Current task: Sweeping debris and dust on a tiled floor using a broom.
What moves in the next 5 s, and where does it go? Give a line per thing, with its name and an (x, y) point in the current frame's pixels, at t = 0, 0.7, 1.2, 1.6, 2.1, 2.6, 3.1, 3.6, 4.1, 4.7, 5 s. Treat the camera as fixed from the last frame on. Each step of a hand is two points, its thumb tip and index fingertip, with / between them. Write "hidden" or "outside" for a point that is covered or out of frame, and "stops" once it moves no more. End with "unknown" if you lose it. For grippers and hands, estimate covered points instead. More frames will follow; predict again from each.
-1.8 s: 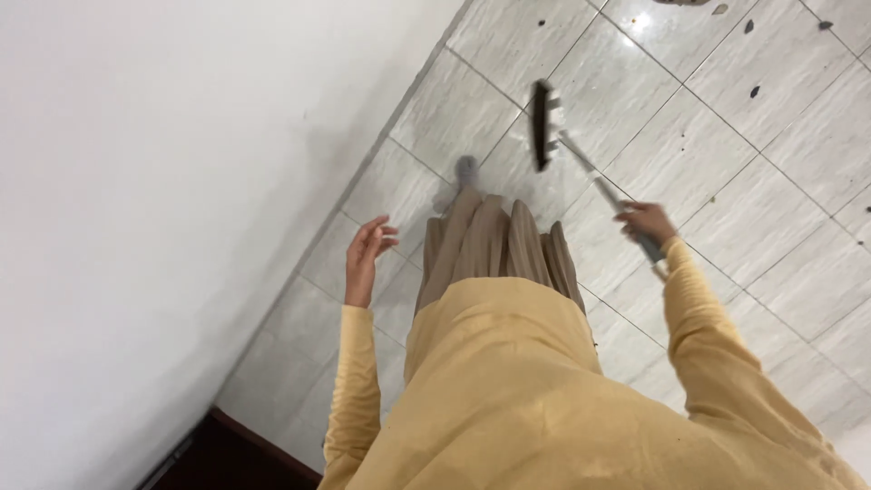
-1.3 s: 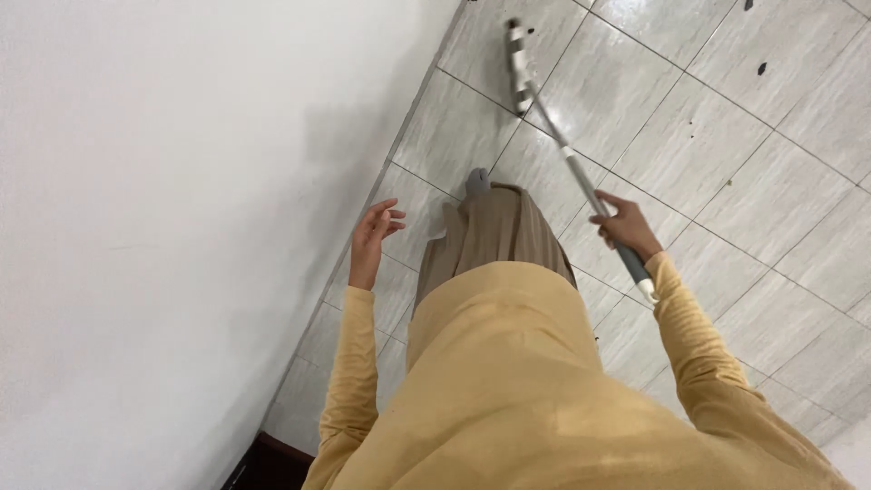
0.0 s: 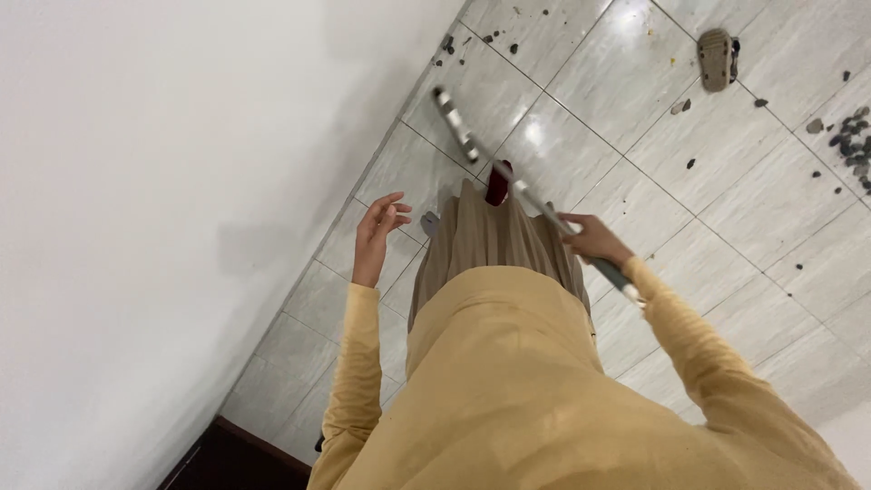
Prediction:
broom with grey handle: (514, 180) (518, 92) (578, 73) (538, 153) (666, 66) (534, 10) outside outside outside outside outside
small dark pebbles and debris: (460, 46) (498, 44) outside outside outside outside stops
left hand: (391, 208)/(402, 196) (373, 221)/(380, 205) (382, 218)/(390, 204) (402, 181)/(412, 166) (383, 138)/(397, 127) (412, 41)/(427, 34) outside outside outside outside outside
right hand: (562, 241)/(558, 214) (542, 138)/(543, 127) (576, 151)/(587, 127) (571, 205)/(571, 188) (646, 139)/(665, 117) (545, 84)/(547, 68) outside outside outside outside outside

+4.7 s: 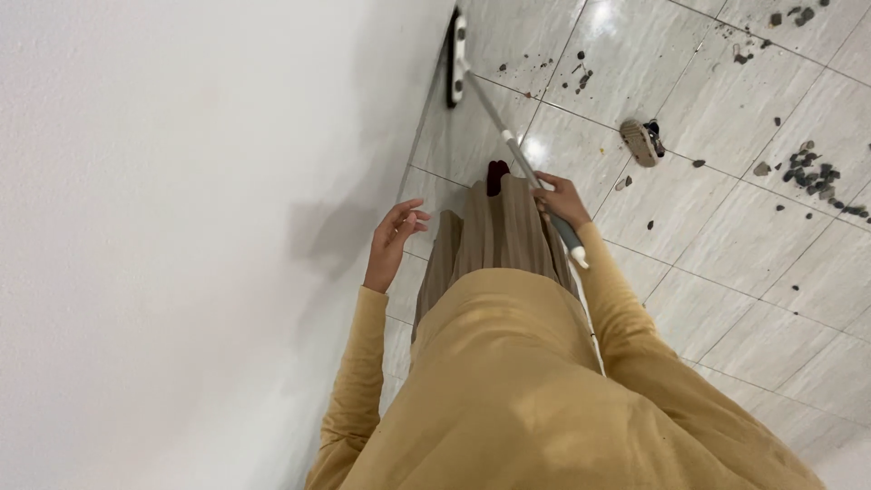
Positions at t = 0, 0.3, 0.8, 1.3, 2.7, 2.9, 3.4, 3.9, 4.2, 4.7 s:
broom with grey handle: (502, 129) (588, 143) (649, 115) (531, 0) outside outside outside outside outside outside
left hand: (413, 216)/(423, 203) (406, 213)/(417, 199) (411, 205)/(423, 192) (419, 137)/(431, 126) outside outside outside outside outside outside
right hand: (533, 191)/(533, 171) (612, 205)/(613, 189) (643, 195)/(657, 171) (541, 59)/(544, 45) outside outside outside outside outside outside

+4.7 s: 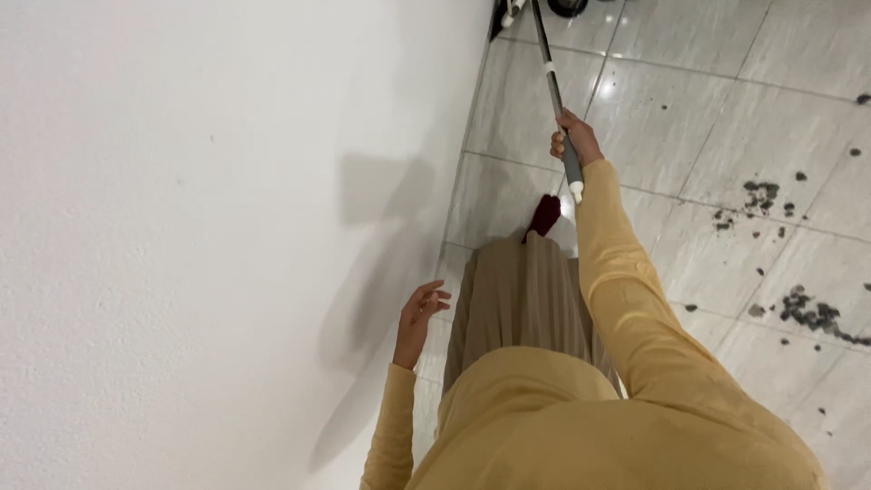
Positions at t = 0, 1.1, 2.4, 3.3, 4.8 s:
broom with grey handle: (548, 65) (573, 172) (629, 227) (650, 172) outside
left hand: (437, 300)/(445, 288) (439, 297)/(448, 283) (496, 268)/(505, 255) (518, 232)/(526, 221) outside
right hand: (557, 114)/(556, 106) (591, 241)/(592, 224) (657, 289)/(657, 274) (672, 237)/(670, 217) outside

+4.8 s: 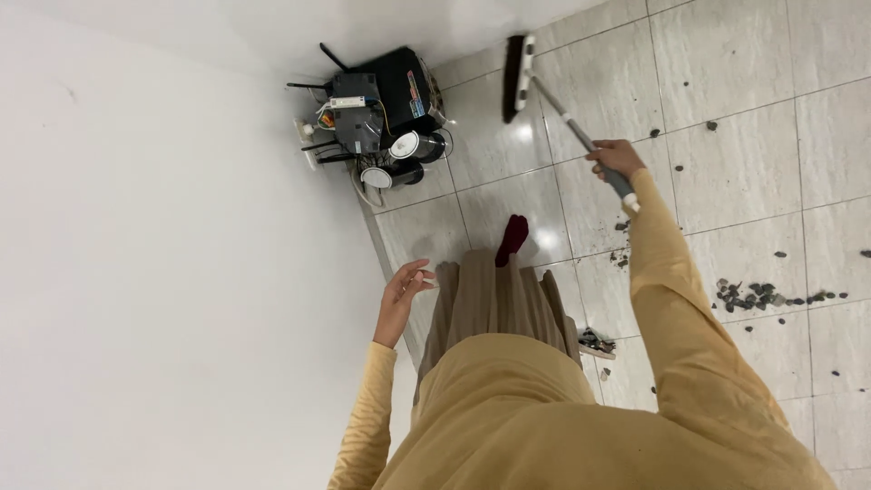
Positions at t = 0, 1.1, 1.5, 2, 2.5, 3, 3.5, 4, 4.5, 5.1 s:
broom with grey handle: (563, 113) (696, 144) (558, 197) (708, 227) (616, 328) (447, 360) (613, 281) (558, 364) (469, 444) (666, 369)
small dark pebbles and debris: (621, 245) (621, 245) (621, 245) (621, 245) (683, 261) (733, 319) (697, 288) (752, 267) (793, 252) (793, 252)
left hand: (420, 273)/(428, 262) (467, 228)/(474, 217) (496, 212)/(503, 203) (539, 201)/(548, 197) (616, 180)/(619, 183) (596, 261)/(594, 266) (589, 241)/(589, 242) (601, 317)/(598, 317) (622, 410)/(617, 406) (685, 406)/(678, 398)
right hand: (587, 158)/(590, 145) (687, 201)/(700, 185) (583, 265)/(584, 243) (685, 276)/(697, 265) (561, 383)/(559, 393) (409, 351)/(401, 357) (558, 274)/(551, 275) (500, 394)/(491, 397) (434, 446)/(431, 452) (611, 384)/(612, 382)

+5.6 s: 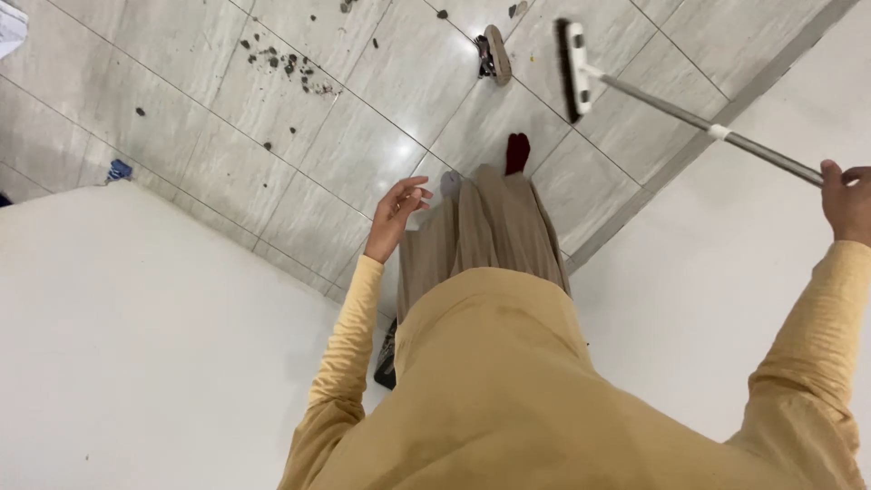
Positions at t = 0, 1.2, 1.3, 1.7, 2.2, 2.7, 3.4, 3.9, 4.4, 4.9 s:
broom with grey handle: (708, 128) (432, 74) (443, 62) (769, 32) (628, 37) outside outside outside outside outside
small sandal with beige sole: (493, 56) (320, 67) (290, 73) (244, 83) stops
left hand: (417, 193)/(427, 183) (448, 194)/(451, 183) (453, 192)/(456, 182) (489, 112)/(494, 102) (476, 54)/(482, 45) outside outside outside outside outside
right hand: (824, 173)/(838, 179) (491, 106)/(493, 105) (509, 84)/(514, 86) outside (654, 93)/(663, 88) outside outside outside unknown

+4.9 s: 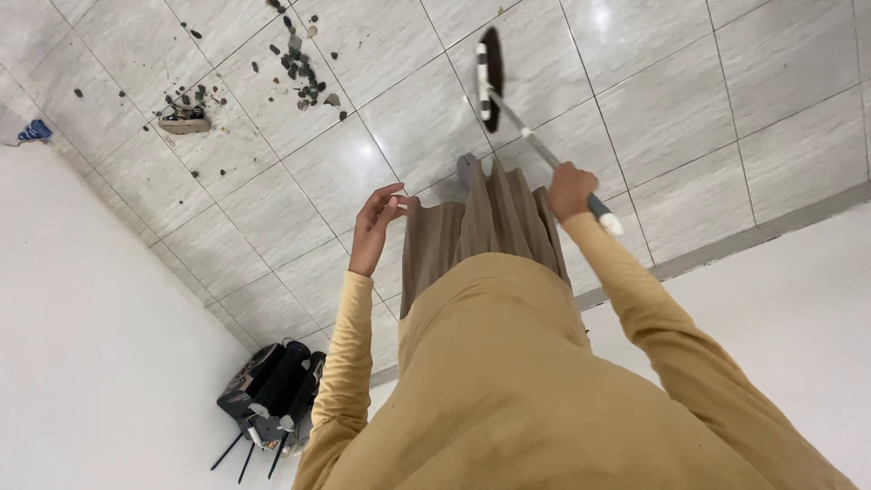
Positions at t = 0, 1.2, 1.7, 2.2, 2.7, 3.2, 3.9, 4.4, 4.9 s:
broom with grey handle: (524, 129) (615, 32) outside outside outside outside outside outside outside
left hand: (396, 199)/(405, 185) (416, 129)/(421, 115) (418, 110)/(422, 98) outside outside outside outside outside outside
right hand: (559, 181)/(565, 181) (664, 78)/(669, 83) outside outside outside outside outside outside outside

